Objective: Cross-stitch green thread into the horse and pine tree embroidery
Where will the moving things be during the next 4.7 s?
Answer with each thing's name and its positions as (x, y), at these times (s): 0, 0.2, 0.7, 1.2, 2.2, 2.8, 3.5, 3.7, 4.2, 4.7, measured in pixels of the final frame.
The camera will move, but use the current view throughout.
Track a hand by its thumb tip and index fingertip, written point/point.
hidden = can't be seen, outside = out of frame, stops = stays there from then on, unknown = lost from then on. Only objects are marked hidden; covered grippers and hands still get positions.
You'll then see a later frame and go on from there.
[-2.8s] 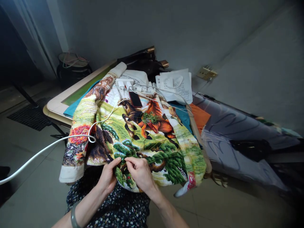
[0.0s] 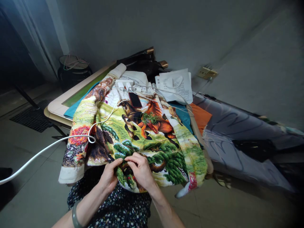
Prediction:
needle with green thread: (124, 160) (124, 160) (124, 161) (124, 160) (163, 174) (183, 160) (124, 160) stops
right hand: (129, 160)/(123, 161) (129, 160)/(123, 161) (129, 161)/(122, 160) (128, 160)/(122, 161) (138, 162)/(135, 168) (161, 156)/(157, 157) (128, 160)/(121, 161) (127, 159)/(123, 161) (128, 156)/(123, 159) (127, 156)/(123, 161)

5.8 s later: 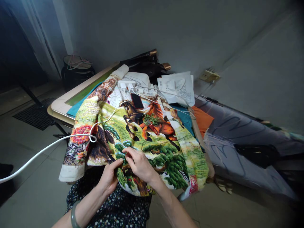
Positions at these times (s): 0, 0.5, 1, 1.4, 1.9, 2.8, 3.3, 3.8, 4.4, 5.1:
needle with green thread: (124, 155) (124, 157) (123, 160) (123, 161) (124, 162) (125, 159) (142, 158) (167, 157) (125, 160) (123, 161)

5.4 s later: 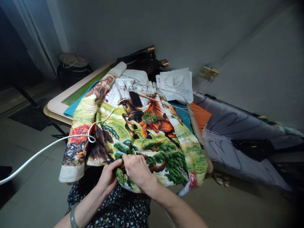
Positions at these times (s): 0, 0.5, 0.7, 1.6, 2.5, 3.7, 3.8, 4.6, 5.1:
needle with green thread: (123, 159) (125, 155) (125, 154) (125, 156) (125, 157) (172, 152) (137, 156) (124, 160) (124, 160)
right hand: (127, 161)/(125, 162) (127, 154)/(125, 157) (127, 153)/(126, 156) (127, 153)/(125, 157) (127, 155)/(124, 159) (173, 140)/(168, 143) (144, 152)/(139, 154) (127, 161)/(122, 162) (127, 159)/(123, 162)

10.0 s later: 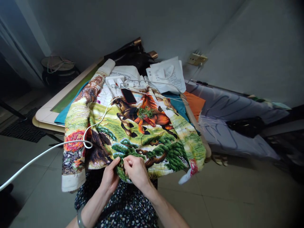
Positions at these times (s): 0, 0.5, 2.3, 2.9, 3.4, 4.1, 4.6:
needle with green thread: (123, 160) (120, 163) (172, 156) (124, 161) (123, 161) (121, 163) (121, 163)
right hand: (125, 161)/(123, 166) (121, 163)/(121, 167) (159, 149)/(157, 150) (128, 161)/(122, 164) (126, 162)/(123, 166) (123, 162)/(121, 167) (124, 162)/(121, 166)

